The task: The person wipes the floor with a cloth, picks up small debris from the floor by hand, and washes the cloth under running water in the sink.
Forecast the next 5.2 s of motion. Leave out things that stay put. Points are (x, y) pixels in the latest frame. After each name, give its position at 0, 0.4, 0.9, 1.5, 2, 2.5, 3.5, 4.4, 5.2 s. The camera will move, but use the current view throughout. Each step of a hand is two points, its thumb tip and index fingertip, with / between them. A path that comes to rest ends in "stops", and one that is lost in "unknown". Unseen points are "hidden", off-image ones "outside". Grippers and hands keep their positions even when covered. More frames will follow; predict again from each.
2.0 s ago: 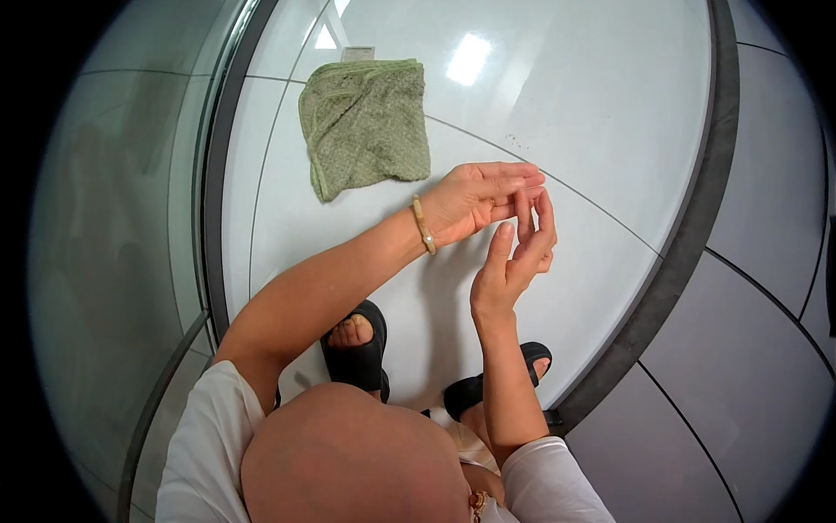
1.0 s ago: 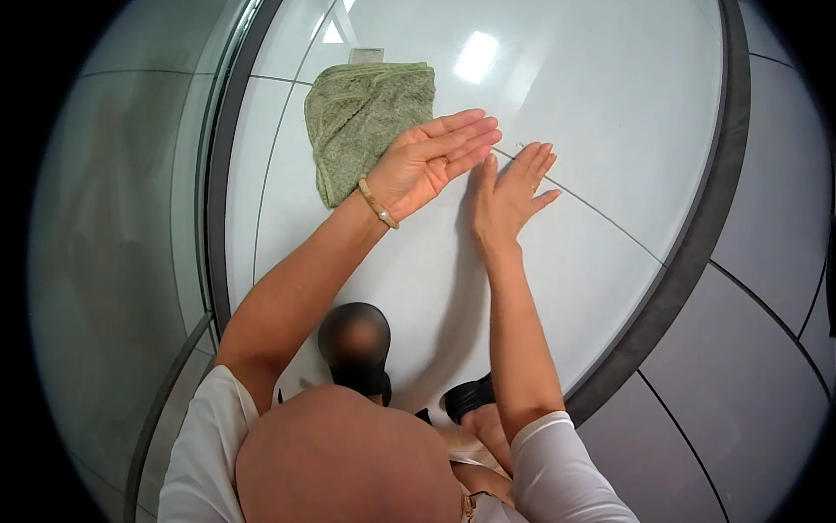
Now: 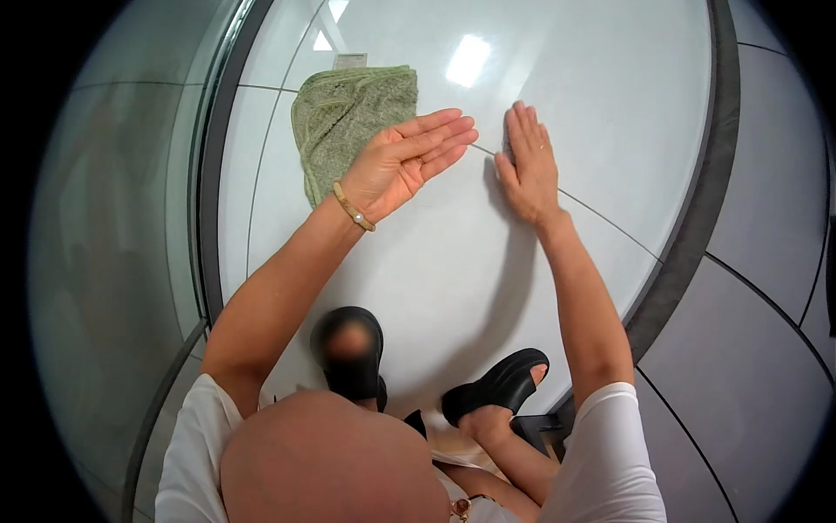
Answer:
small bits of debris: (506, 148) (506, 148) (506, 148) (505, 152) (395, 239) (393, 239) hidden (401, 234) (394, 236)
left hand: (436, 132)/(458, 115) (431, 158)/(455, 147) unknown
right hand: (501, 155)/(514, 111) (508, 165)/(543, 141) (502, 145)/(524, 139) (516, 145)/(517, 147) (438, 214)/(447, 218) (520, 184)/(553, 167) (509, 166)/(513, 135) (444, 221)/(438, 211) (495, 175)/(528, 148)

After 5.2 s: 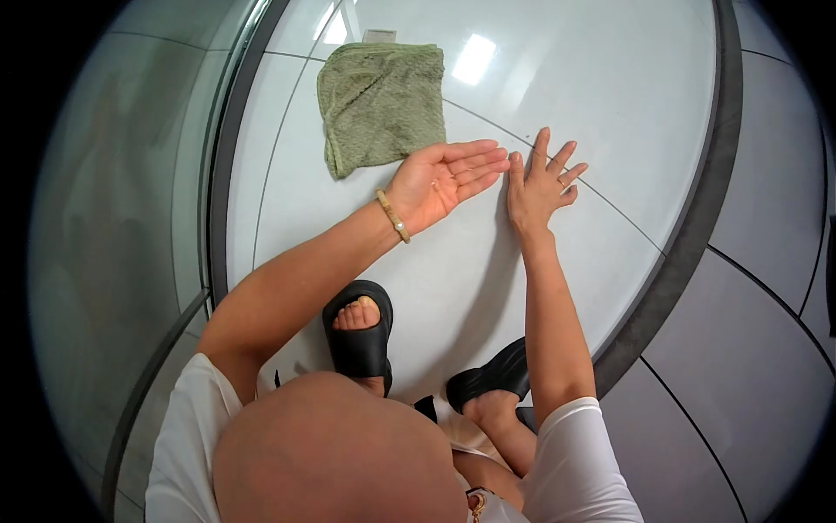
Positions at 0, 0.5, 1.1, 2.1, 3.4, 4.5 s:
small bits of debris: (436, 187) (429, 183) (431, 180) (567, 235) (487, 209) (474, 193)
left hand: (462, 146)/(493, 148) (456, 144)/(486, 145) (452, 143)/(483, 143) (605, 193)/(636, 220) (491, 124)/(562, 133) (465, 144)/(497, 125)
right hand: (513, 157)/(545, 134) (513, 145)/(531, 137) (520, 134)/(520, 140) (608, 283)/(613, 257) (546, 142)/(552, 140) (505, 237)/(509, 220)

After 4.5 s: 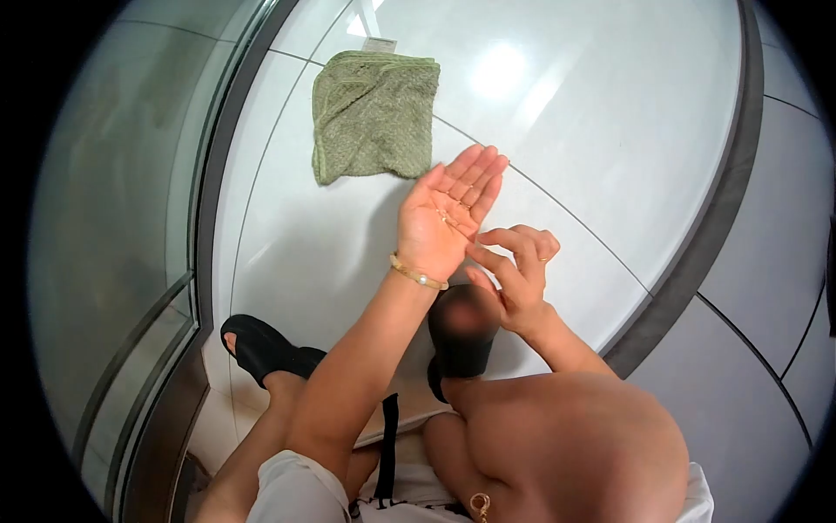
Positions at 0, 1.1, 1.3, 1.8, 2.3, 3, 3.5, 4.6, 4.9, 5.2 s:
green cleaning cloth: (375, 115) (375, 115) (375, 115) (375, 115) (375, 115) (375, 115) (374, 111) (406, 98) (428, 168) (631, 207)
small bits of debris: (444, 217) (423, 215) (440, 224) (318, 205) (312, 210) (393, 216) (284, 210) (248, 212) (236, 213) (237, 203)
left hand: (441, 165)/(478, 148) (420, 166)/(454, 147) (440, 172)/(476, 157) (289, 158)/(312, 115) (284, 164)/(303, 119) (376, 163)/(414, 132) (248, 168)/(250, 119) unknown
right hand: (470, 266)/(475, 250) (508, 198)/(513, 199) (467, 234)/(471, 231) (521, 181)/(538, 152) (492, 190)/(507, 153) (410, 247)/(408, 214) (356, 131)/(356, 87) (377, 133)/(374, 86) (420, 219)/(405, 178) (614, 208)/(639, 201)

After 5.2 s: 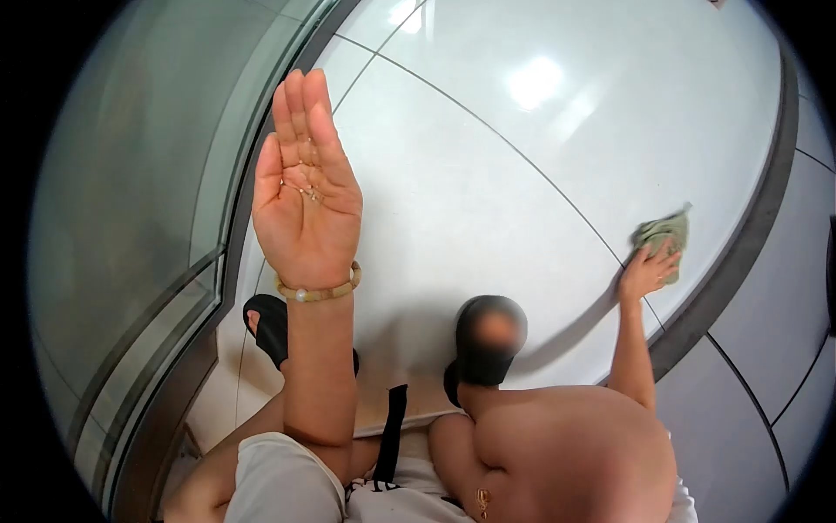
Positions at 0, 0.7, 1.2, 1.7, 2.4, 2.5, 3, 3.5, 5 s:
green cleaning cloth: (660, 242) (409, 60) (352, 224) (306, 246) (560, 131) (483, 177) (542, 143) (582, 378) (579, 321)
small bits of debris: (308, 192) (261, 257) (221, 308) (223, 296) (250, 280) (257, 272) (304, 254) hidden (443, 261)
left hand: (273, 137)/(274, 84) (210, 210)/(194, 155) (165, 267)/(132, 227) (172, 266)/(145, 217) (204, 233)/(185, 187) (211, 224)/(195, 175) (236, 172)/(225, 82) unknown
right hand: (646, 242)/(669, 238) (395, 86)/(374, 53) (364, 250)/(335, 236) (316, 281)/(284, 260) (558, 165)/(566, 132) (479, 214)/(475, 179) (533, 165)/(529, 132) (580, 384)/(588, 374) (547, 334)/(573, 315)

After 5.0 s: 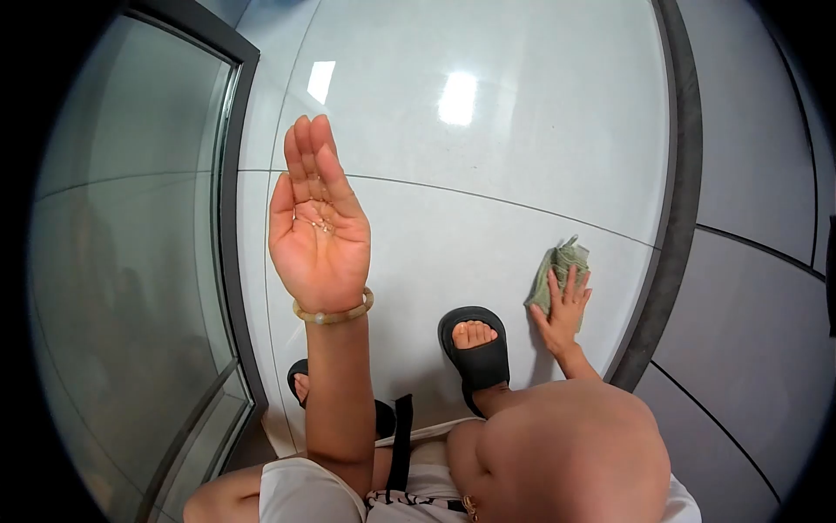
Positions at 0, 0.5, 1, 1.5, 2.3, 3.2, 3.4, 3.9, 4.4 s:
green cleaning cloth: (559, 277) (472, 143) (548, 154) (459, 125) (476, 145) (507, 134) stops
small bits of debris: (320, 226) (310, 242) (307, 239) (305, 237) (320, 224) (324, 235) hidden hidden hidden
left hand: (285, 177)/(285, 127) (274, 200)/(271, 155) unknown
right hand: (536, 304)/(549, 275) (449, 170)/(443, 135) (529, 169)/(543, 143) (461, 136)/(432, 112) (474, 162)/(446, 136) (429, 190)/(435, 151) (436, 182)/(440, 149) (432, 183)/(429, 153) (444, 174)/(427, 154)

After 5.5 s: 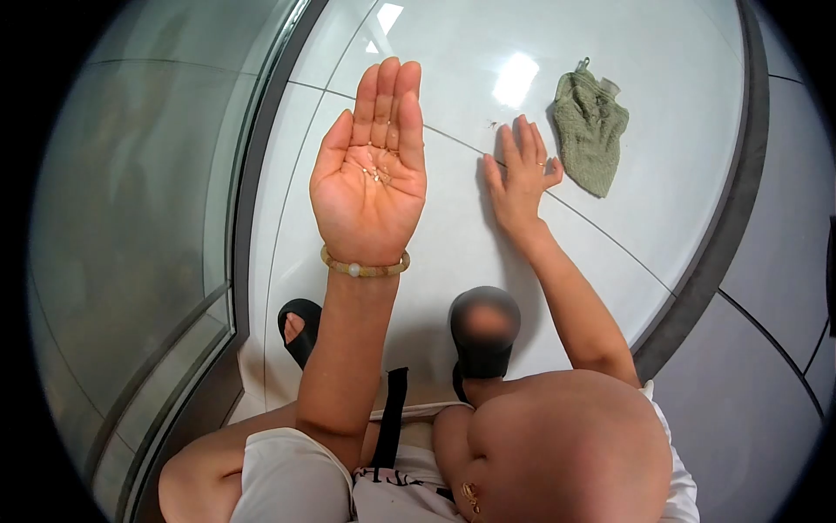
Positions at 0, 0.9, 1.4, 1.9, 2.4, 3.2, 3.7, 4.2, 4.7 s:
small bits of debris: hidden (388, 185) (442, 196) (448, 204) (454, 209) (401, 190) (399, 190) (401, 196) (432, 202)
right hand: (487, 160)/(506, 130) (498, 124)/(503, 124) (467, 209)/(467, 188) (451, 260)/(458, 235) (467, 248)/(478, 240) (477, 160)/(504, 121) (474, 165)/(479, 129) (476, 214)/(468, 186) (429, 262)/(446, 196)

